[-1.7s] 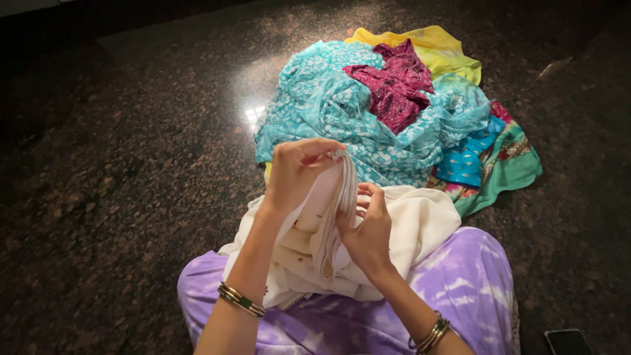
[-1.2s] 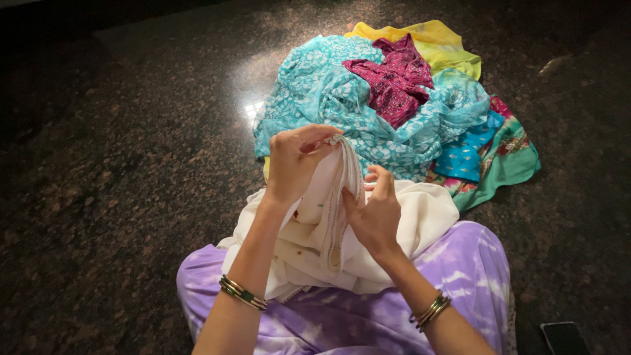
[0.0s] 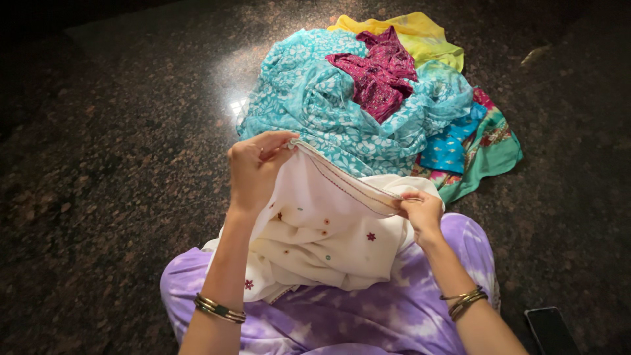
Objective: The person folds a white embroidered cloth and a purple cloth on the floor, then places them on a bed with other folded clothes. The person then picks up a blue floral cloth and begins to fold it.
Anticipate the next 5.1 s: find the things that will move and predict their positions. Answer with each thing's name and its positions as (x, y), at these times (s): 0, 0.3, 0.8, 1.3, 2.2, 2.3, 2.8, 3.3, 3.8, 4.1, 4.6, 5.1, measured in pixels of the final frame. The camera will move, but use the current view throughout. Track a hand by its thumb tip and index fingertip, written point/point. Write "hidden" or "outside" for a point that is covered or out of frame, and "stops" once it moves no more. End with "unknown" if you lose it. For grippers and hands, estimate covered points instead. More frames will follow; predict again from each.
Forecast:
white embroidered cloth: (325, 229) (322, 231) (326, 229) (319, 232) (425, 114) (446, 81) outside outside outside outside outside outside
left hand: (293, 148)/(295, 133) (294, 157)/(296, 143) (277, 151)/(278, 137) (258, 138)/(255, 124) outside outside unknown
right hand: (398, 201)/(400, 196) (411, 198)/(410, 195) (411, 202)/(405, 199) (426, 209)/(423, 208) outside outside unknown

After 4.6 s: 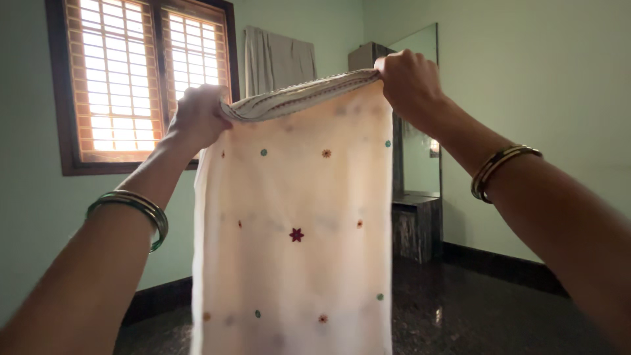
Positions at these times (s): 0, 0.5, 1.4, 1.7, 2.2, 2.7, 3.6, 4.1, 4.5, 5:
white embroidered cloth: (296, 227) (345, 204) (367, 232) (369, 205) (359, 306) (365, 226) (372, 342) outside (367, 321) (352, 323)
left hand: (230, 121)/(227, 92) (270, 95)/(264, 79) (300, 123)/(294, 106) (291, 85)/(280, 47) (300, 237)/(300, 221) (284, 130)/(290, 124) (264, 262)/(289, 259) outside (301, 264)/(302, 261) (280, 189)/(286, 191)
right hand: (391, 74)/(384, 76) (457, 7)/outside (465, 71)/(464, 77) (483, 21)/(490, 21) (445, 206)/(443, 207) (478, 99)/(467, 101) (459, 311)/(440, 316) outside (435, 245)/(437, 245) (429, 179)/(423, 187)

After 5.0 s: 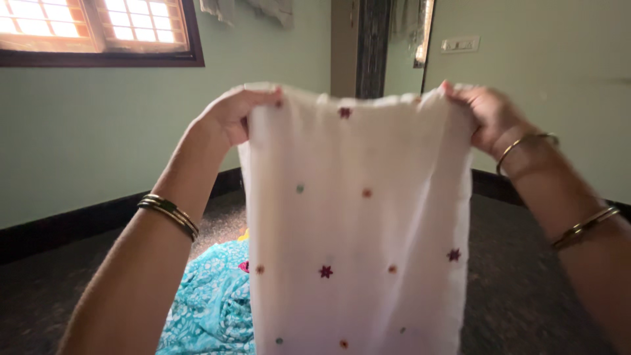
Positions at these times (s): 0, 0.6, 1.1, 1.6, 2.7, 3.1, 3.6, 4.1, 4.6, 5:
white embroidered cloth: (357, 227) (413, 242) (402, 235) (413, 245) (377, 221) (399, 230) (379, 220) (410, 228) (427, 232) (444, 203)
left hand: (283, 94)/(287, 99) (310, 199)/(324, 180) (330, 197)/(335, 187) (338, 227)/(348, 215) (302, 110)/(309, 112) (304, 109)/(305, 110) (312, 83)/(314, 87) (338, 101)/(322, 99) (351, 111)/(341, 107) (374, 72)/(376, 82)
right hand: (448, 82)/(438, 93) (462, 97)/(459, 108) (461, 101)/(457, 109) (458, 102)/(457, 110) (474, 71)/(475, 77) (469, 64)/(470, 74) (488, 46)/(490, 59) (514, 61)/(513, 72) (524, 65)/(524, 72) (594, 34)/(592, 50)

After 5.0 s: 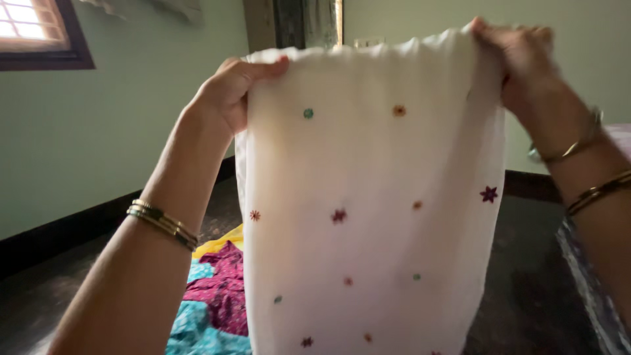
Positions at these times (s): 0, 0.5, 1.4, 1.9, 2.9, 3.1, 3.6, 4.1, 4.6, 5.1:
white embroidered cloth: (365, 197) (402, 195) (403, 285) (388, 301) (384, 317) (385, 310) (383, 306) (379, 315) (395, 306) (414, 298)
bright blue cloth with gold motifs: hidden (298, 298) (285, 321) (255, 338) outside stops
green cloth with pink floral border: hidden (328, 297) (322, 294) outside (275, 345) stops
left hand: (279, 64)/(284, 75) (362, 120)/(349, 124) (316, 346)/(314, 327) (278, 349)/(274, 333) (402, 325)/(395, 305) (399, 311)/(393, 293) (375, 289)/(369, 264) (351, 268)/(350, 259) (373, 289)/(367, 275) (425, 300)/(421, 289)
right hand: (474, 29)/(475, 44) (487, 102)/(494, 107) outside outside (464, 309)/(467, 304) (441, 278)/(444, 260) (446, 274)/(438, 266) (435, 266)/(446, 265) (452, 285)/(460, 289) (524, 321)/(528, 333)

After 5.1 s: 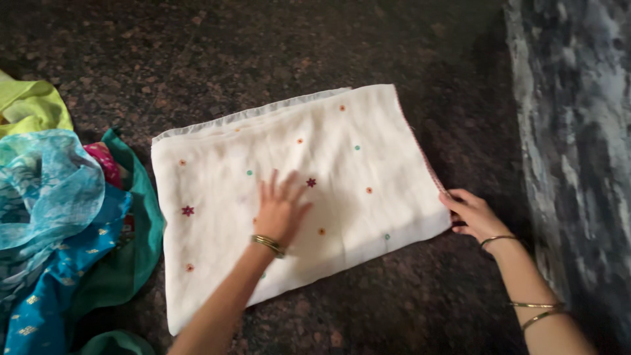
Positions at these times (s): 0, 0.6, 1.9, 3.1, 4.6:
white embroidered cloth: (296, 197) (324, 200) (310, 204) (315, 201) (312, 212)
left hand: (311, 204)/(305, 186) (427, 224)/(414, 202) (409, 177)/(406, 188) (404, 158)/(397, 161) (356, 219)/(346, 196)
right hand: (445, 197)/(443, 205) (438, 175)/(452, 178) (421, 198)/(416, 177) (402, 166)/(403, 171) (375, 197)/(364, 181)

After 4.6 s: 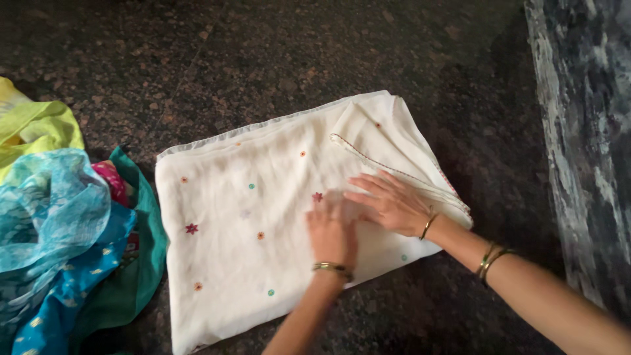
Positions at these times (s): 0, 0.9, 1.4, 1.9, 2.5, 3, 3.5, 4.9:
white embroidered cloth: (301, 215) (249, 266) (239, 278) (246, 278) (258, 293) stops
left hand: (353, 221)/(342, 198) (178, 295)/(158, 273) (176, 312)/(140, 317) (166, 313)/(170, 285) (145, 342)/(122, 312) outside outside outside
right hand: (372, 198)/(360, 182) (326, 221)/(329, 201) (267, 283)/(269, 237) (273, 265)/(274, 229) (269, 263)/(280, 226) outside outside outside

